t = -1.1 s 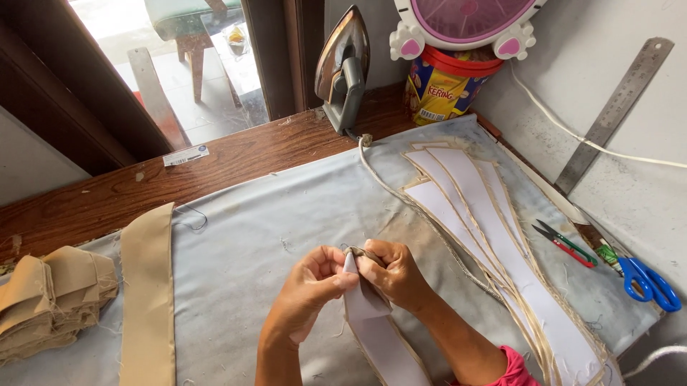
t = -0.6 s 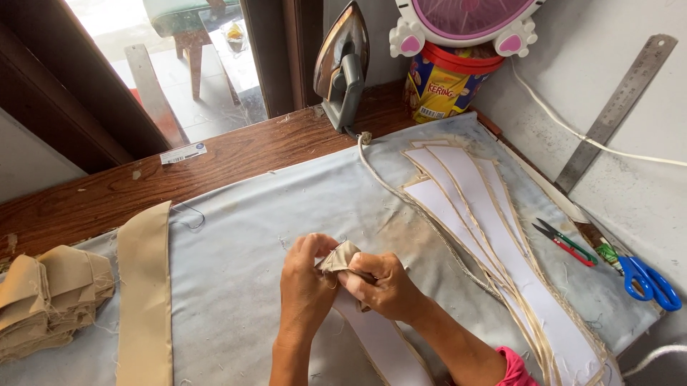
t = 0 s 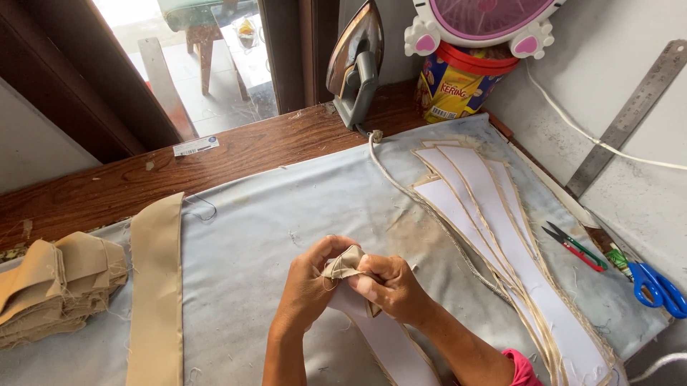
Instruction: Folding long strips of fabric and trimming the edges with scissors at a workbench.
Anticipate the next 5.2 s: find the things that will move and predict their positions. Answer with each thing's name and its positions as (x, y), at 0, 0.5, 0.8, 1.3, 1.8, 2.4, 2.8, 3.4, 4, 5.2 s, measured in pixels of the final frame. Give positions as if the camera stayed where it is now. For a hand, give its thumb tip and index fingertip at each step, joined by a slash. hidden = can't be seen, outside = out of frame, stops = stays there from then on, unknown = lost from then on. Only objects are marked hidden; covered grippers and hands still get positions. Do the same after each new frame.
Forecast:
beige fabric collar strip with white lining: (379, 330) (378, 334) (379, 336) (373, 338) (373, 296) (390, 270) (404, 256) (366, 340) (366, 318) (342, 326)
left hand: (350, 267)/(360, 257) (353, 271)/(368, 252) (355, 273)/(363, 261) (341, 242)/(332, 247) (343, 251)/(339, 251) (356, 235)/(359, 248) (385, 258)/(386, 240) (370, 269)/(367, 251) (371, 257)/(374, 263) (343, 265)/(350, 270)
right hand: (354, 279)/(376, 289) (350, 285)/(381, 297) (353, 287)/(381, 297) (347, 280)/(377, 295) (378, 242)/(373, 240) (394, 220)/(388, 223) (411, 215)/(397, 210) (394, 225)/(384, 223) (408, 216)/(407, 225) (385, 265)/(372, 266)

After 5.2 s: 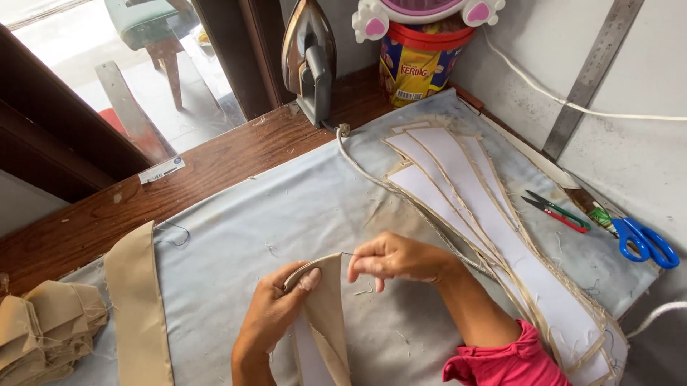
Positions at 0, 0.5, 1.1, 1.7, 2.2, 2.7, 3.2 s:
beige fabric collar strip with white lining: (322, 332) (335, 340) (340, 309) (372, 255) (308, 281) (325, 292) (362, 301)
left hand: (316, 271)/(327, 274) (335, 279)/(313, 300) (274, 244)/(276, 271) (279, 270)/(323, 264) (306, 262)/(299, 227) (282, 266)/(258, 224) (311, 267)/(318, 218)
right hand: (358, 265)/(347, 267) (378, 226)/(392, 232) (334, 297)/(317, 285) (391, 209)/(394, 181) (342, 264)/(339, 238) (341, 281)/(325, 265) (334, 252)/(327, 254)

